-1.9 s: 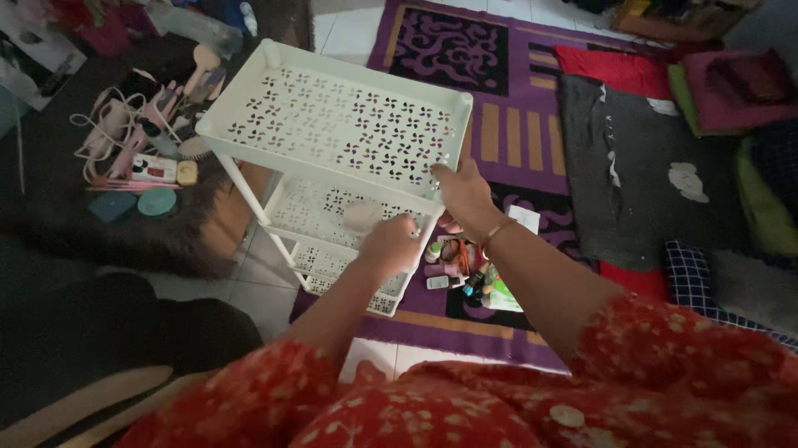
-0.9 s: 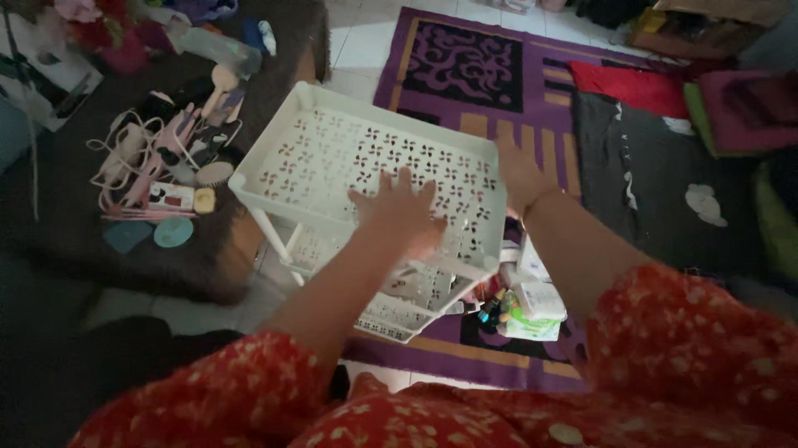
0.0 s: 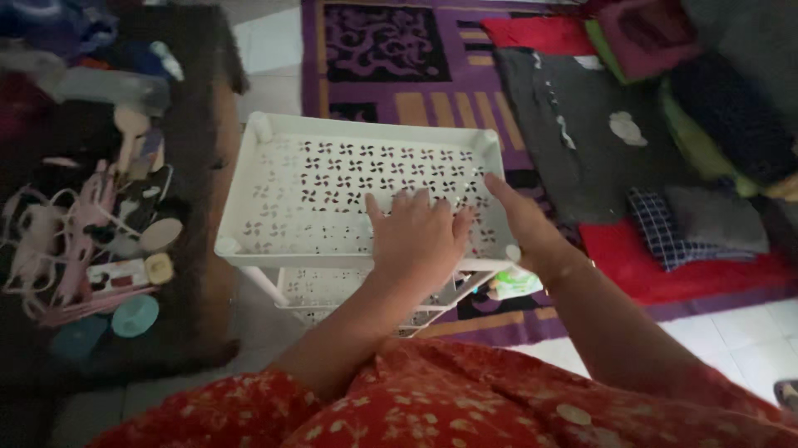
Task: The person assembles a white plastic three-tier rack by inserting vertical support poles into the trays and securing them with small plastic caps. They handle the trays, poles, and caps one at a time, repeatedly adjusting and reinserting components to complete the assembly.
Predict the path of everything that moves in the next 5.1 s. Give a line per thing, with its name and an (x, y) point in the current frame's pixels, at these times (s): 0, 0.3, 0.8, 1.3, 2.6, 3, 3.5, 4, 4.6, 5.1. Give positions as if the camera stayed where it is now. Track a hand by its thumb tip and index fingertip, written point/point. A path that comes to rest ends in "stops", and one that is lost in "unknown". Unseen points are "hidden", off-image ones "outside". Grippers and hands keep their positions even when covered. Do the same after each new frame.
white plastic three-tier rack: (368, 212) (359, 224) (366, 217) (389, 246) (366, 228) (338, 213) (303, 215) (366, 216) (368, 228) (381, 216)
left hand: (465, 212)/(439, 219) (522, 256)/(477, 250) (515, 260)/(482, 258) (526, 272)/(496, 252) (230, 195)/(252, 234) (238, 205)/(260, 238) (228, 206)/(257, 243) (223, 203)/(272, 212) (253, 285)/(267, 276) (284, 265)/(289, 269)
right hand: (494, 181)/(469, 195) (487, 259)/(472, 247) (483, 279)/(476, 275) (486, 283)/(483, 280) (250, 142)/(259, 141) (257, 133)/(273, 150) (271, 140)/(270, 133) (420, 95)/(438, 94) (463, 297)/(458, 287) (483, 233)/(474, 233)

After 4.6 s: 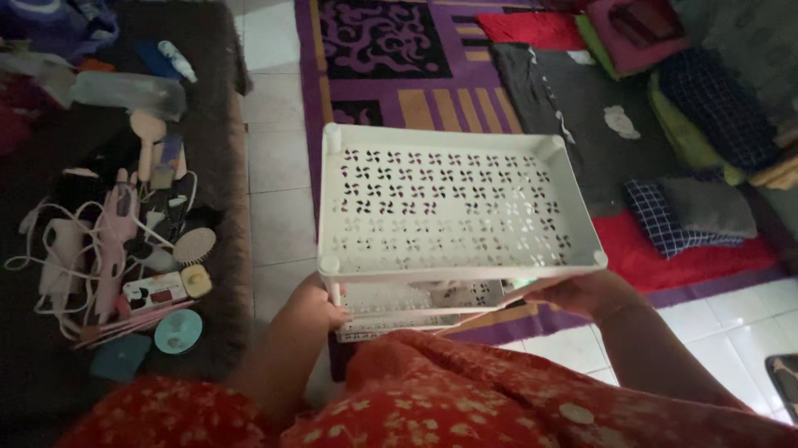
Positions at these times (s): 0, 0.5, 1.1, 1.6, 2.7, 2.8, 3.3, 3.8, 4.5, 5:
white plastic three-tier rack: (451, 224) (441, 213) (434, 207) (428, 211) (467, 206) (461, 210) (476, 220) (462, 217) (469, 216) (482, 214)
crumpled white wipe: (449, 294) (449, 294) (449, 294) (449, 294) (494, 265) (522, 199) (389, 165) (480, 169) (481, 212) (659, 182)
left hand: (356, 283)/(362, 274) (341, 263)/(345, 267) (322, 263)/(331, 265) (377, 307)/(368, 308) (360, 165)/(349, 147) (358, 167)/(349, 148) (361, 166)/(353, 148) (354, 165)/(349, 145) (355, 165)/(346, 147) (455, 172)/(423, 138)
right hand: (537, 289)/(528, 279) (546, 227)/(533, 228) (532, 265)/(526, 247) (518, 277)/(512, 280) (513, 261)/(505, 241) (544, 209)/(541, 200) (403, 199)/(388, 187) (476, 177)/(477, 164) (491, 220)/(493, 202) (659, 179)/(651, 171)

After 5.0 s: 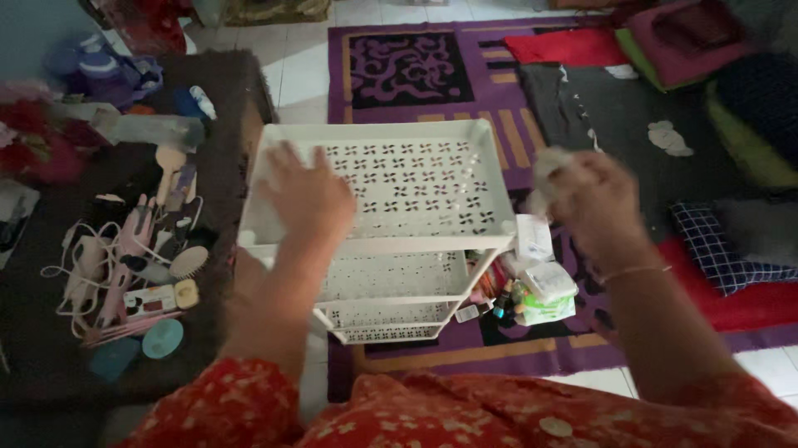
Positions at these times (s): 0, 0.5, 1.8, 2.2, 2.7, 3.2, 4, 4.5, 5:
white plastic three-tier rack: (384, 218) (349, 225) (347, 225) (345, 221) (357, 220) (391, 209) (401, 199) (412, 197) (407, 201)
crumpled white wipe: (549, 178) (496, 158) (498, 140) (501, 174) (508, 191) (427, 172) (383, 190) (278, 217) (361, 190)
left hand: (346, 178)/(318, 149) (482, 200)/(461, 170) (488, 199)/(462, 170) (485, 200)/(462, 170) (472, 201)/(454, 175) (274, 202)/(257, 201) (265, 189)/(272, 183) stops
right hand: (552, 175)/(547, 167) (486, 166)/(484, 157) (486, 145)/(480, 141) (491, 183)/(485, 177) (497, 199)/(493, 191) (422, 175)/(424, 161) (391, 200)/(393, 185) (300, 218)/(289, 209) (367, 199)/(367, 184)

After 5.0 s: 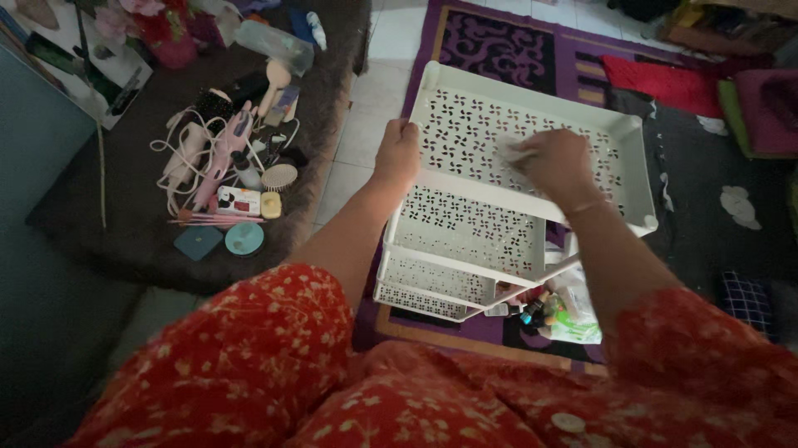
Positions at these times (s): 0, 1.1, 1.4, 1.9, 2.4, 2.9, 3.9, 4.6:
white plastic three-tier rack: (505, 187) (508, 189) (506, 188) (507, 192) (519, 200) (519, 200) (515, 203) (511, 196)
crumpled white wipe: (515, 154) (417, 155) (487, 178) (434, 149) (449, 111) (316, 176) (282, 122) (282, 122)
left hand: (414, 124)/(415, 124) (409, 124)/(416, 118) (417, 126)/(419, 116) (411, 128)/(412, 124) (467, 120)/(450, 107) (300, 151)/(312, 150) (412, 108)/(425, 112) (437, 109)/(441, 110)
right hand: (511, 166)/(514, 152) (438, 171)/(425, 155) (493, 185)/(483, 181) (445, 163)/(438, 150) (479, 138)/(490, 129) (441, 136)/(437, 135) (458, 151)/(459, 153) (414, 74)/(436, 82)

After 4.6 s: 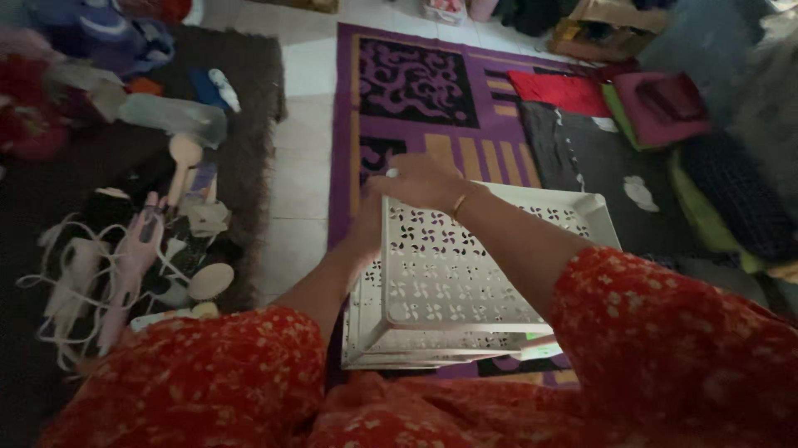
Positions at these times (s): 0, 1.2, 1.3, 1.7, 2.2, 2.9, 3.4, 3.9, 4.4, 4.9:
white plastic three-tier rack: (480, 268) (503, 281) (502, 281) (499, 273) (503, 270) (449, 259) (453, 270) (466, 274) (481, 274) (485, 275)
left hand: (396, 200)/(399, 196) (426, 213)/(426, 198) (426, 213)/(424, 200) (400, 218)/(393, 214) (438, 129)/(440, 122) (606, 315)/(599, 305) (585, 323)/(585, 303) (588, 331)/(594, 320) (629, 335)/(595, 311) (609, 333)/(601, 310)
right hand: (373, 183)/(394, 180) (389, 192)/(406, 195) (392, 191)/(411, 200) (432, 160)/(447, 160) (646, 229)/(644, 232) (563, 328)/(555, 310) (558, 330)/(557, 329) (564, 336)/(561, 331) (581, 335)/(573, 329) (572, 328)/(575, 322)

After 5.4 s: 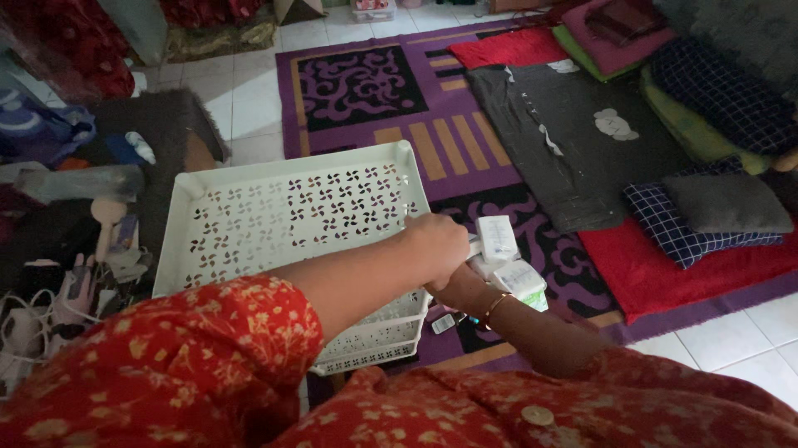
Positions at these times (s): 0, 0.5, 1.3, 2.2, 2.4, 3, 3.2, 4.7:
white plastic three-tier rack: (299, 249) (298, 250) (304, 251) (313, 261) (318, 258) (318, 268) (312, 270) (314, 279)
left hand: (427, 279)/(439, 260) (430, 277)/(435, 267) (426, 288)/(431, 281) (438, 321)/(438, 304) (459, 341)/(439, 315) (455, 209)/(421, 190) (452, 210)/(415, 202) (128, 298)/(127, 276)
right hand: (417, 275)/(413, 262) (419, 282)/(412, 275) (417, 291)/(414, 296) (436, 313)/(424, 291) (447, 249)/(441, 228) (438, 223)/(430, 218) (431, 225)/(424, 212) (364, 173)/(362, 165)

